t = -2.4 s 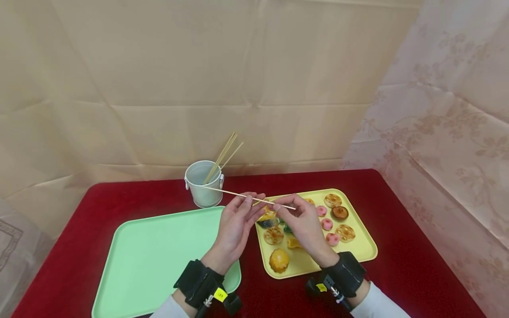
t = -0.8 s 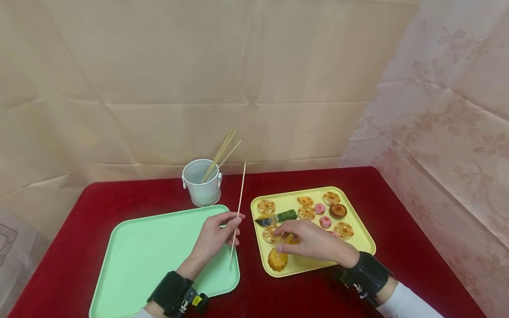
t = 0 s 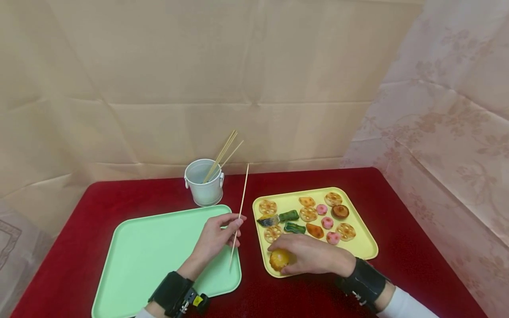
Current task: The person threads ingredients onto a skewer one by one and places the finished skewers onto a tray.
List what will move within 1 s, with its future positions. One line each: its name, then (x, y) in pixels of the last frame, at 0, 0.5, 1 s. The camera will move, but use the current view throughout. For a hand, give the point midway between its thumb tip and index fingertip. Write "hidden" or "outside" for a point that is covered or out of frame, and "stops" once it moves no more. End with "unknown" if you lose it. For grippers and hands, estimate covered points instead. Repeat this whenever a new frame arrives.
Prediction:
round yellow scalloped food piece: (279, 259) (283, 228) (285, 202)
right hand: (276, 264) (281, 229) (285, 195)

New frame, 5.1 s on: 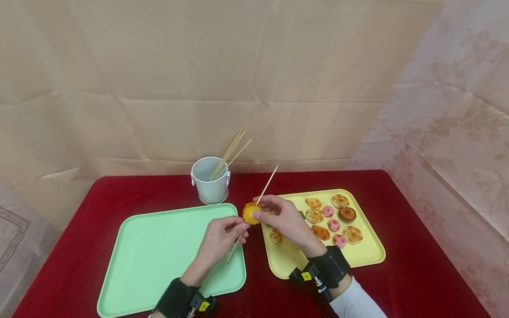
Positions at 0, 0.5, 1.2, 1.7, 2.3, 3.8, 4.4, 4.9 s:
bamboo skewer: (253, 213) (254, 213) (252, 215) (249, 216) (247, 217) (251, 228) stops
round yellow scalloped food piece: (252, 213) (254, 213) (252, 215) (249, 217) (247, 218) (249, 231) stops
lotus root slice: (278, 237) (278, 237) (278, 237) (277, 236) (280, 223) (286, 183) (284, 183) (278, 187)
left hand: (250, 226) (252, 226) (249, 228) (246, 229) (244, 231) (244, 244) stops
right hand: (255, 208) (265, 203) (278, 230) (280, 238) (277, 224) (290, 178) (288, 177) (282, 181)

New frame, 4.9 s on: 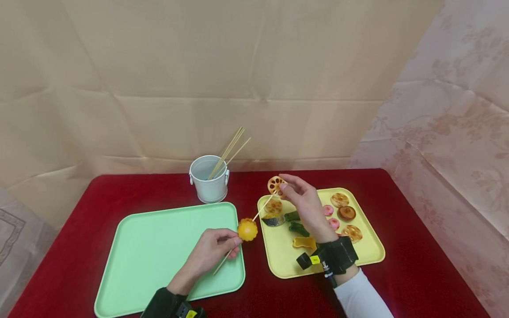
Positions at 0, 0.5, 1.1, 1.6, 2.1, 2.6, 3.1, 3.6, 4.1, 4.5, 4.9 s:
bamboo skewer: (249, 228) (246, 227) (246, 226) (244, 225) (248, 227) (246, 225) (244, 220) stops
lotus root slice: (277, 186) (268, 193) (263, 197) (254, 207) (258, 208) (255, 209) (252, 204) stops
left hand: (243, 242) (242, 239) (242, 239) (241, 236) (244, 239) (242, 238) (239, 234) (238, 233) unknown
right hand: (281, 180) (274, 188) (269, 194) (260, 203) (263, 198) (259, 203) (268, 196) (271, 210) (272, 221) stops

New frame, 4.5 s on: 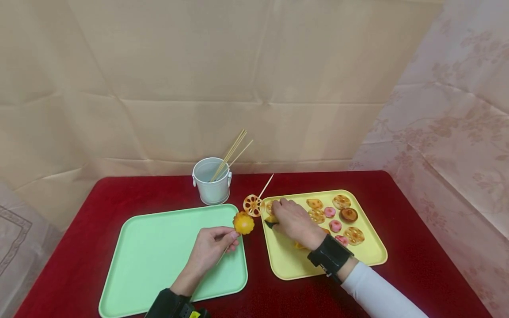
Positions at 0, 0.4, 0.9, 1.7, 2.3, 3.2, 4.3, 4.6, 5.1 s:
bamboo skewer: (244, 221) (245, 221) (245, 221) (248, 224) (252, 227) stops
round yellow scalloped food piece: (243, 223) (244, 223) (243, 224) (245, 227) (248, 231) stops
lotus root slice: (253, 206) (253, 206) (253, 206) (256, 210) (261, 215) (262, 215) (262, 213) (265, 212) (268, 211)
yellow wedge with dark skin: (271, 222) (272, 221) (276, 207) (285, 185) (289, 182) (286, 182) (274, 197) (275, 196) (277, 195)
left hand: (240, 234) (241, 234) (240, 234) (241, 237) (244, 241) (244, 241) (244, 240) (246, 243) (246, 245)
right hand: (276, 222) (275, 220) (278, 205) (289, 183) (294, 180) (291, 181) (268, 201) (270, 200) (273, 199)

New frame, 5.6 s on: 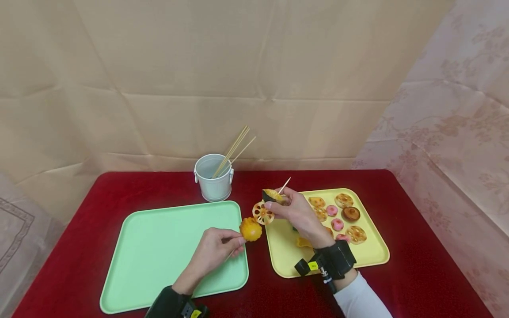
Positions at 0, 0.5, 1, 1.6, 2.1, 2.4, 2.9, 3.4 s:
bamboo skewer: (255, 223) (255, 221) (251, 220) (247, 217) stops
lotus root slice: (263, 213) (262, 211) (259, 208) (255, 205) stops
yellow wedge with dark skin: (273, 196) (271, 195) (269, 193) (264, 190) stops
lotus root slice: (277, 207) (277, 207) (277, 207) (277, 207) (277, 207) (273, 206) (275, 206) (284, 199)
left hand: (247, 242) (245, 239) (244, 236) (242, 233) stops
right hand: (269, 200) (275, 195) (280, 191) (282, 190) (276, 204) (277, 207) (277, 206) (283, 196)

